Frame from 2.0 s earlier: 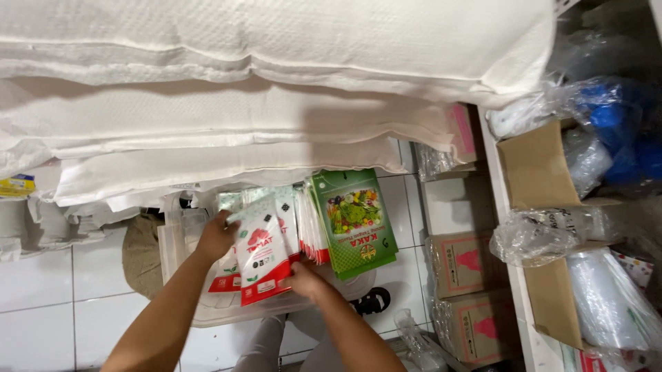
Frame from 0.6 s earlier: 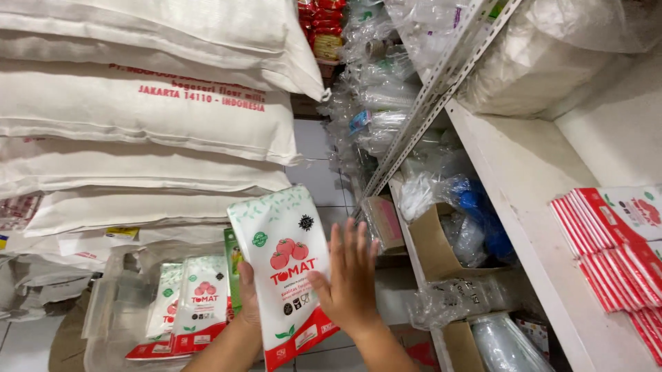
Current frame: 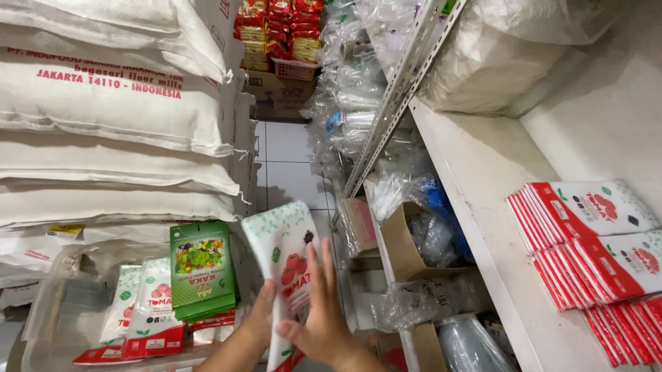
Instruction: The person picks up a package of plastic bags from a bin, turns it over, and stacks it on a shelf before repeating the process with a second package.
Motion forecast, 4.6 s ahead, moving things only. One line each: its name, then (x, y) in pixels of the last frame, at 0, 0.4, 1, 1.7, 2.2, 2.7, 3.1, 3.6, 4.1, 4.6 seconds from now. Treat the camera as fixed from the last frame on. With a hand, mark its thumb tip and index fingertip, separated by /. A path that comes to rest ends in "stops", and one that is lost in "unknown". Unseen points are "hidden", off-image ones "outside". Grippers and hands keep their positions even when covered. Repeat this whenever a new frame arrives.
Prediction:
white and red TOMAT plastic bag pack: (290, 277) (379, 268) (408, 301) (443, 316) (474, 272) (568, 233) (605, 222) (624, 233) (577, 201) (577, 201)
left hand: (269, 282)/(305, 257) (407, 365)/(415, 314) (441, 361)/(442, 297) (468, 318)/(461, 288) (488, 233)/(490, 233) (586, 193)/(585, 197) (606, 202)/(598, 195) (624, 205)/(621, 202) (537, 175)/(542, 176) (435, 208)/(440, 201)
right hand: (289, 309)/(318, 241) (425, 282)/(369, 245) (430, 311)/(376, 276) (450, 316)/(455, 286) (462, 317)/(449, 307) (570, 279)/(555, 269) (598, 269)/(594, 259) (624, 283)/(621, 276) (563, 278)/(560, 268) (501, 268)/(503, 253)

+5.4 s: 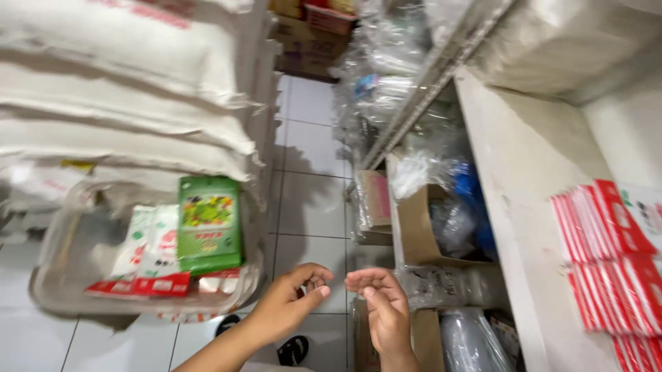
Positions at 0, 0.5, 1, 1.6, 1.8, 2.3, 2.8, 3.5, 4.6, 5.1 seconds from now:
white and red TOMAT plastic bag pack: (163, 251) (163, 251) (163, 251) (170, 247) (170, 249) (132, 255) (76, 240) (231, 268) (362, 266) (339, 284)
left hand: (326, 292)/(329, 281) (188, 316)/(196, 308) (141, 272)/(143, 267) (169, 221)/(167, 202) (168, 221)/(162, 207) (133, 245)/(143, 243) (2, 221)/(125, 218) (188, 238)/(259, 233) (343, 303)/(356, 248) (373, 245)/(366, 183)
right hand: (367, 291)/(359, 276) (221, 311)/(214, 304) (179, 303)/(185, 291) (182, 287)/(198, 279) (183, 285)/(193, 278) (139, 286)/(139, 280) (129, 293)/(144, 263) (207, 274)/(239, 216) (405, 281)/(362, 224) (380, 279)/(348, 241)

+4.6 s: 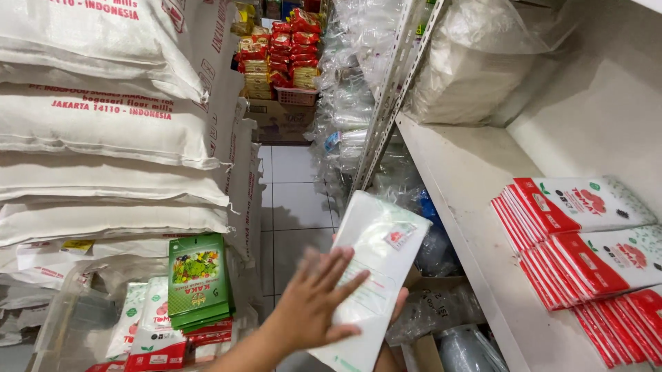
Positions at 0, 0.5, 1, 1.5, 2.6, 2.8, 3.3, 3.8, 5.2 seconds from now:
white and red TOMAT plastic bag pack: (367, 281) (350, 306) (405, 298) (439, 289) (582, 225) (590, 227) (560, 208) stops
left hand: (358, 319)/(359, 268) (374, 262)/(356, 211) (423, 299)/(426, 284) (460, 249)/(464, 245) (592, 206)/(584, 200) (601, 210)/(598, 206) (525, 187)/(530, 190) (413, 243)/(421, 241) (138, 329)/(145, 327)
right hand: (410, 291)/(363, 250) (390, 299)/(355, 271) (407, 305)/(429, 276) (412, 344)/(401, 340) (570, 271)/(566, 257) (576, 269)/(575, 255) (527, 288)/(522, 269) (516, 325)/(506, 306) outside/(163, 368)

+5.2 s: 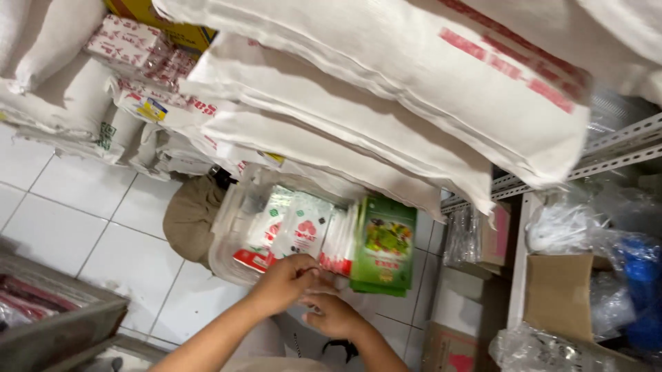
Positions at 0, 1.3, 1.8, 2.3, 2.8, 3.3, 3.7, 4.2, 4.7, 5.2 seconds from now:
white and red TOMAT plastic bag pack: (302, 234) (293, 248) (278, 254) (273, 227) (315, 245) (346, 270) (428, 282) (544, 345) (535, 368) outside
left hand: (314, 276)/(317, 274) (283, 218)/(278, 209) (245, 202)/(258, 201) (206, 187)/(305, 185) (279, 208)/(344, 217) (314, 217)/(368, 227) (429, 302)/(450, 257) outside/(545, 305) (602, 357)/(638, 285) (586, 365)/(586, 360)
right hand: (307, 318)/(303, 302) (303, 272)/(307, 269) (311, 292)/(302, 275) (310, 289)/(328, 255) (332, 239)/(385, 203) (363, 230)/(437, 199) (434, 281)/(438, 238) outside/(532, 278) (558, 371)/(520, 301) outside

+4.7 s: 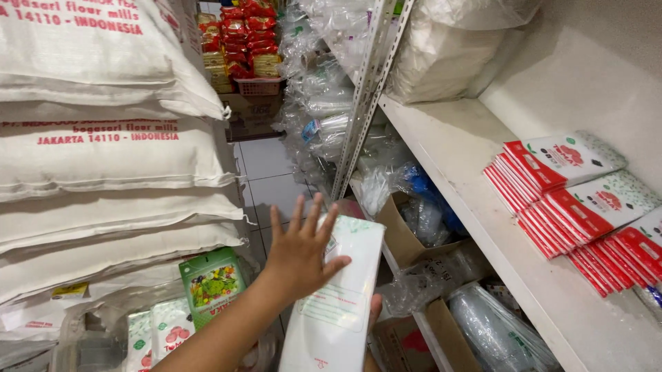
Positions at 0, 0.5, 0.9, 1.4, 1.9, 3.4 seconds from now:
white and red TOMAT plastic bag pack: (333, 300) (387, 278) (419, 269) (474, 237) (544, 163) (572, 157)
left hand: (353, 264)/(337, 209) (380, 274)/(391, 270) (416, 251)/(430, 249) (485, 186)/(487, 185) (552, 137)/(552, 132) (532, 146)/(526, 146)
right hand: (371, 290)/(337, 261) (384, 289)/(402, 256) (421, 308)/(434, 284) (481, 309)/(464, 306) (548, 205)/(535, 198) (519, 213)/(570, 189)

